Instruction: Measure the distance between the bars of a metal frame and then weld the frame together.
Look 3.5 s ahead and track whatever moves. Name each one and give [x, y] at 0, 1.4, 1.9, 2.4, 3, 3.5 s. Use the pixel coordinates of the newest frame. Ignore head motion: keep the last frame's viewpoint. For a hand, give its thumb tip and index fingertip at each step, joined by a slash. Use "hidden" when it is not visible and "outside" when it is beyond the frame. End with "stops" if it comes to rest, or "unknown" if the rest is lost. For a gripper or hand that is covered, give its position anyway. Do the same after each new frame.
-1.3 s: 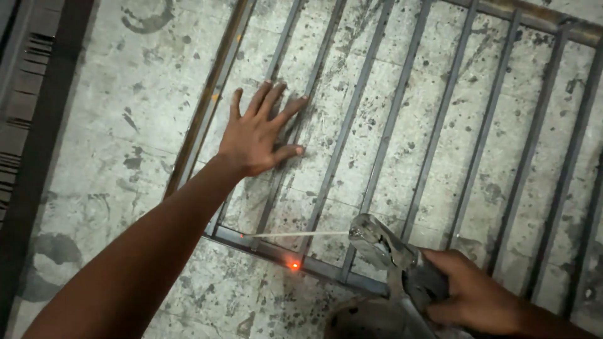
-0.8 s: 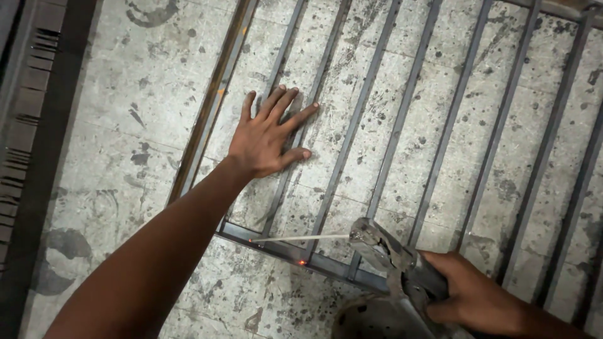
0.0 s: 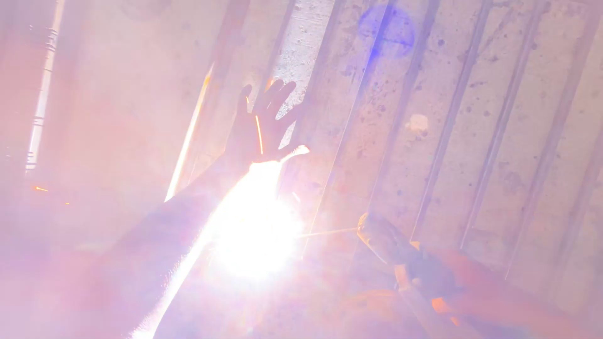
welding electrode holder with rod: [400, 256] [348, 241] [349, 232] [343, 223] [331, 222] [340, 206]
left hand: [306, 144]/[301, 101] [307, 157]/[311, 107] [311, 154]/[319, 102] [298, 152]/[301, 101] [213, 104]/[178, 41] [362, 284]/[361, 251]
right hand: [435, 303]/[414, 263] [373, 286]/[351, 257] [377, 275]/[350, 248] [371, 267]/[348, 242] [352, 266]/[340, 251] [354, 234]/[345, 232]

